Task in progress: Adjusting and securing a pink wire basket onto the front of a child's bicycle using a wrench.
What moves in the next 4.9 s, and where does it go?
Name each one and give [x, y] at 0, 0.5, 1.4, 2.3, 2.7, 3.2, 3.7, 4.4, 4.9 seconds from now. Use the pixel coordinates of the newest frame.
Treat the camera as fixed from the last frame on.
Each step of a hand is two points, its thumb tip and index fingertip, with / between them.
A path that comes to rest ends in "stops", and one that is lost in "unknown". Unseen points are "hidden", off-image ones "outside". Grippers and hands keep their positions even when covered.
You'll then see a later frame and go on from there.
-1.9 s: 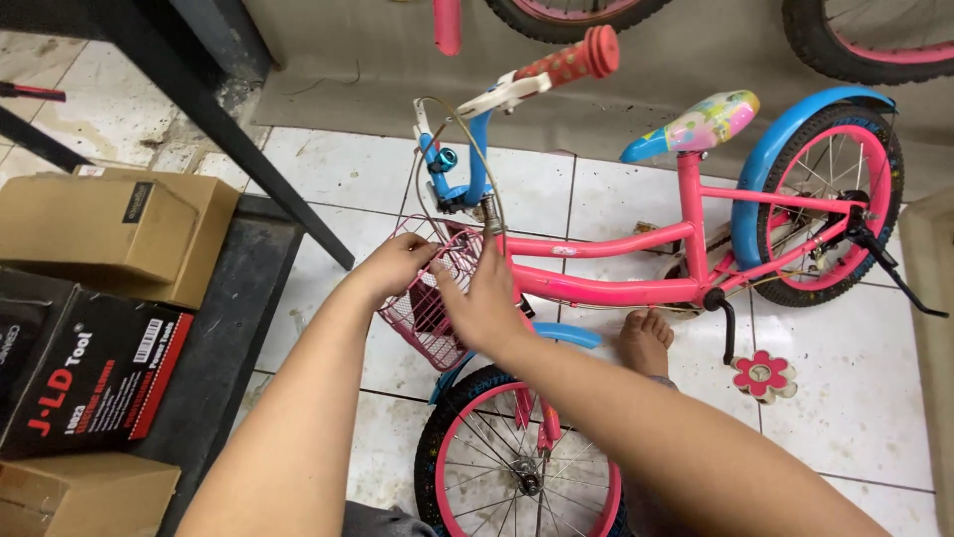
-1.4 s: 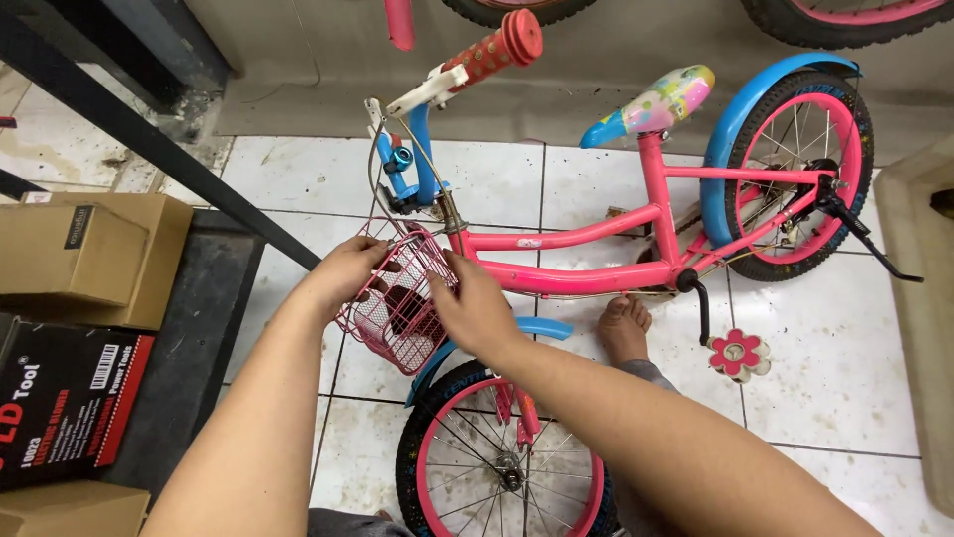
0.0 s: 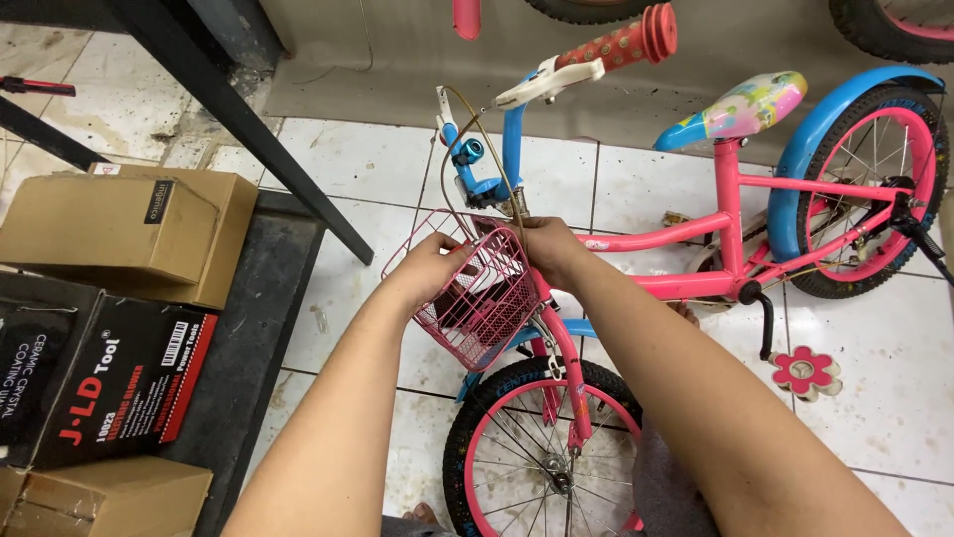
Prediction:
pink wire basket: [468, 292] [468, 295] [463, 299] [483, 301] [424, 273] [418, 268] [423, 272] [437, 274] [491, 292]
pink child's bicycle: [671, 274] [671, 276] [671, 282] [662, 307] stops
red-handled screwdriver: hidden hidden hidden [440, 254] [375, 234] [373, 229] [371, 236] [383, 239] [446, 269]
dark steel wrench: hidden hidden hidden hidden hidden [708, 527] [756, 524] [757, 523] hidden
left hand: [469, 250]/[457, 253] [468, 250]/[456, 253] [463, 251]/[454, 260] [459, 274]/[432, 253] [390, 258]/[386, 255] [386, 238]/[381, 249] [392, 247]/[383, 256] [408, 258]/[393, 260] [444, 294]/[432, 269]
right hand: [494, 227]/[504, 230] [494, 234]/[502, 229] [514, 230]/[514, 239] [741, 494]/[751, 481] outside/[709, 528] [657, 531]/[684, 500] [698, 536]/[705, 512] outside/[734, 507] [656, 303]/[664, 278]

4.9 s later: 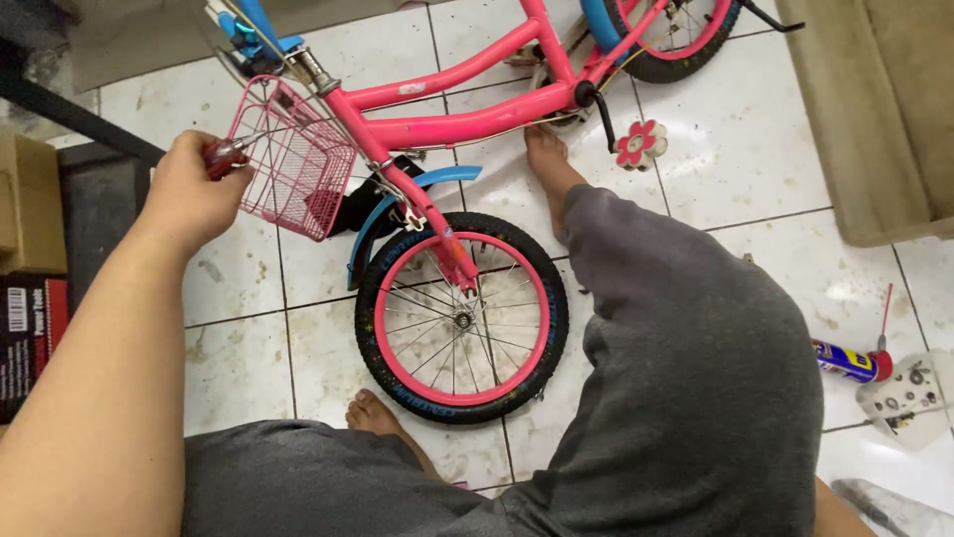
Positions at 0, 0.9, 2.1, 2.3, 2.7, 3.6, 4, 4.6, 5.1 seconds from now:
pink wire basket: [291, 160] [262, 161] [262, 161] [262, 161] [262, 161] [274, 158] [283, 166] stops
red-handled screwdriver: [232, 149] [246, 412] [266, 361] [233, 271] [278, 218] [305, 185] [292, 160] [275, 168] [281, 171]
dark steel wrench: hidden hidden hidden [633, 286] [633, 260] stops
left hand: [241, 176]/[218, 155] [258, 428]/[264, 422] [269, 352]/[283, 363] [246, 282]/[264, 302] [296, 236]/[265, 219] [325, 206]/[306, 216] [289, 171]/[285, 160] [267, 184]/[270, 171] [275, 181]/[279, 175]
right hand: [523, 151]/[527, 126] [525, 153]/[526, 134] [517, 153]/[515, 132] [507, 139]/[521, 126] [512, 126]/[522, 132] [592, 167]/[599, 144] [458, 167]/[482, 157] [431, 168]/[460, 149] [499, 119]/[515, 125]

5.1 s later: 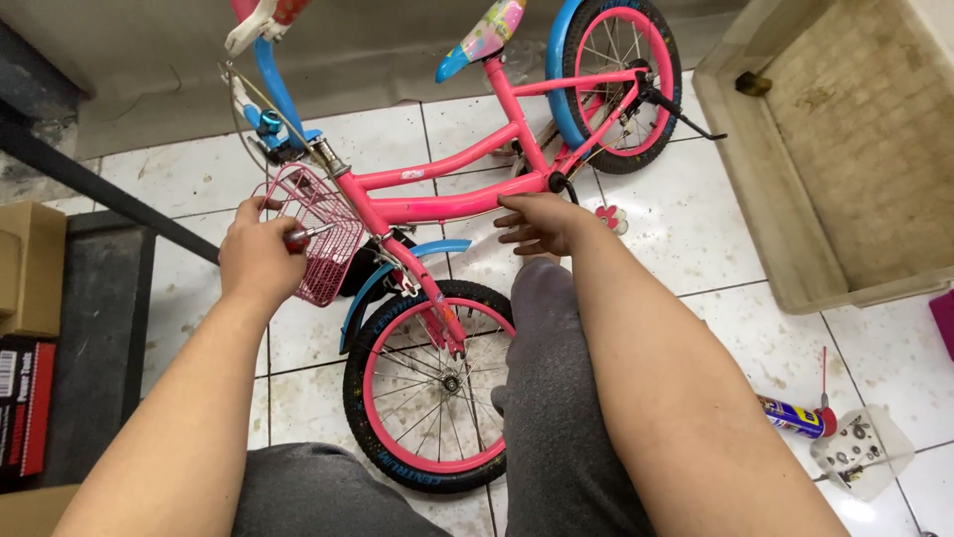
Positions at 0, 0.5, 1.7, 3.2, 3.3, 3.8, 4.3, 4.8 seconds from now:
pink wire basket: [310, 233] [310, 230] [315, 224] [311, 224] [311, 226] [295, 230] [268, 251] [262, 239]
silver open-end wrench: hidden hidden hidden [820, 436] [819, 437] [505, 199] [345, 164] [356, 174]
left hand: [300, 245]/[304, 239] [311, 253]/[302, 245] [309, 251]/[300, 239] [306, 250]/[297, 247] [309, 252]/[298, 248] [327, 233]/[304, 236] [316, 235]/[290, 231] [311, 232]/[295, 234]
right hand: [501, 196]/[511, 200] [497, 194]/[502, 199] [763, 396]/[728, 365] [803, 435]/[774, 412] [788, 420]/[762, 401] [516, 208]/[515, 211] [364, 186]/[369, 171] [363, 180]/[359, 155]

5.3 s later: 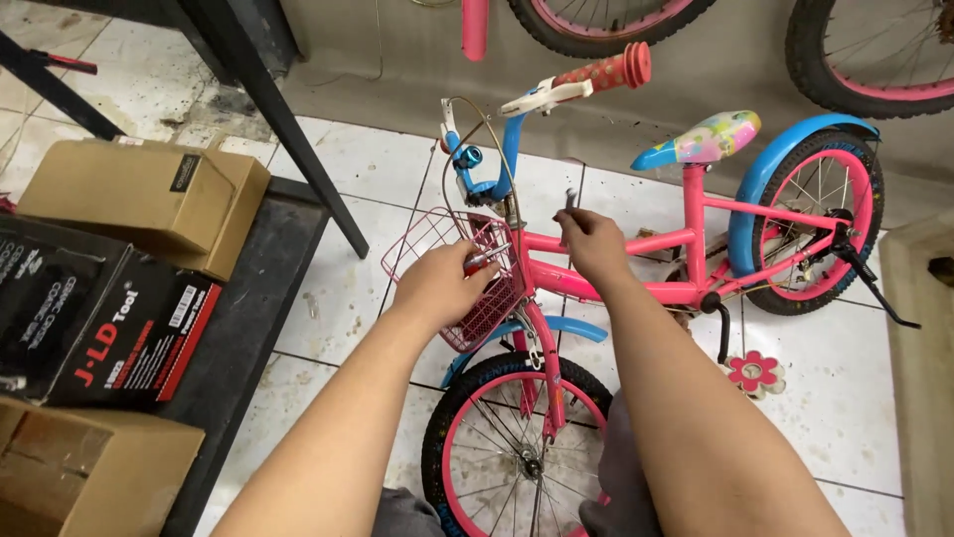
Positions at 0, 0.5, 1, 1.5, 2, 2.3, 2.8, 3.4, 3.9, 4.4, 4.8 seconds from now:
silver open-end wrench: [568, 213] [537, 225] [509, 236] [512, 226] [503, 223] [511, 230] [514, 238] [524, 211] stops
right hand: [561, 217]/[564, 216] [520, 243]/[514, 249] [513, 247]/[502, 245] [524, 232]/[523, 229] [523, 228]/[523, 226] [523, 235]/[519, 229] [529, 249]/[517, 235] [500, 229]/[504, 236] [496, 230]/[505, 234] stops

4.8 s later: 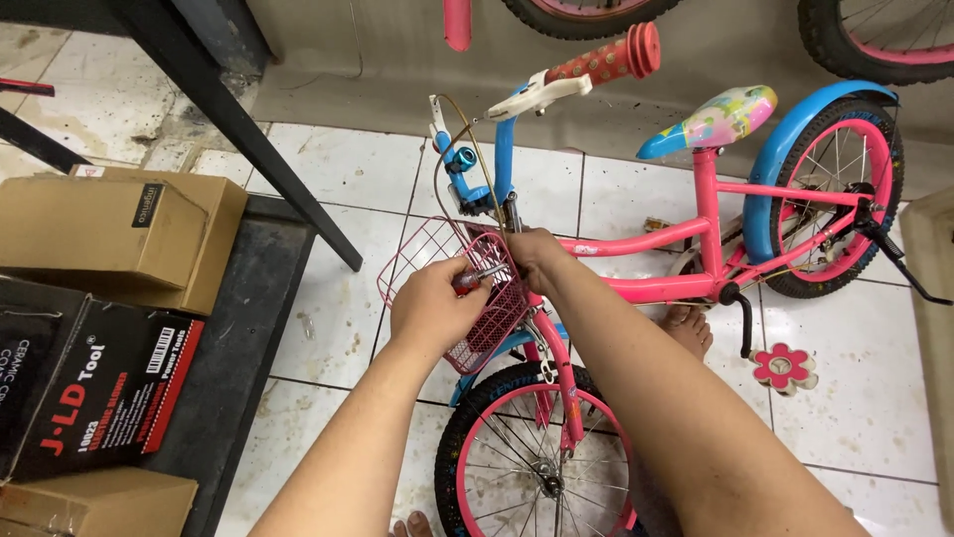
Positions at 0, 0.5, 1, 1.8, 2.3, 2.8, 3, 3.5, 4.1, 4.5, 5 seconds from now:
pink wire basket: [458, 294] [458, 298] [467, 298] [475, 295] [477, 295] [479, 298] [477, 297] [482, 295] stops
red-handled screwdriver: [477, 277] [476, 296] [464, 298] [446, 286] [449, 291] [452, 291] [454, 292] stops
silver open-end wrench: [514, 215] [510, 222] [510, 225] [504, 245] [502, 250] [547, 267] [528, 236] [505, 248] [504, 260] [504, 262] [520, 244]
left hand: [482, 290]/[478, 293] [479, 309]/[473, 314] [481, 317]/[470, 315] [456, 299]/[448, 303] [460, 305]/[451, 306] [463, 302]/[454, 308] [466, 304]/[456, 308] [471, 303]/[458, 310] stops
right hand: [485, 242]/[500, 247] [494, 251]/[500, 253] [503, 251]/[504, 249] [511, 253]/[505, 250] [516, 257]/[507, 257] [555, 254]/[522, 235] [552, 251]/[548, 239] [521, 259]/[516, 267] [516, 273]/[505, 281] [515, 277]/[507, 274] [527, 255]/[521, 253]

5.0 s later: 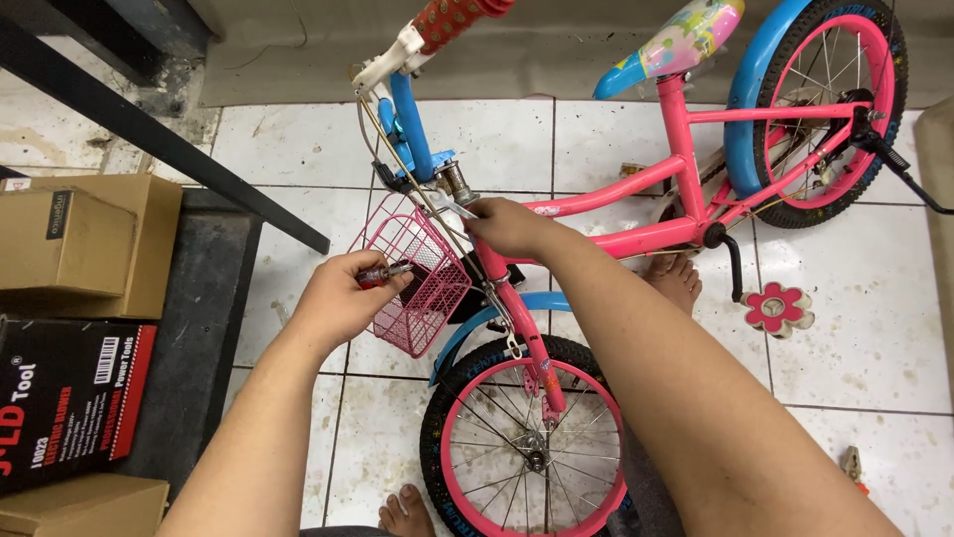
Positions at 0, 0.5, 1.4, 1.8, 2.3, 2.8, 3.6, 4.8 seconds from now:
pink wire basket: [416, 276] [418, 277] [422, 277] [422, 277] [425, 276] [421, 277] [397, 276] [392, 279]
red-handled screwdriver: [385, 273] [388, 275] [395, 275] [394, 274] [394, 274] [396, 273] [410, 273] [406, 273]
silver open-end wrench: [461, 210] [444, 206] [440, 205] [443, 204] [449, 211] [450, 194] [447, 200] [442, 199]
right hand: [467, 221]/[466, 219] [443, 209]/[452, 215] [436, 211]/[452, 212] [438, 214]/[448, 210] [457, 214]/[460, 211] [434, 213]/[441, 209] stops

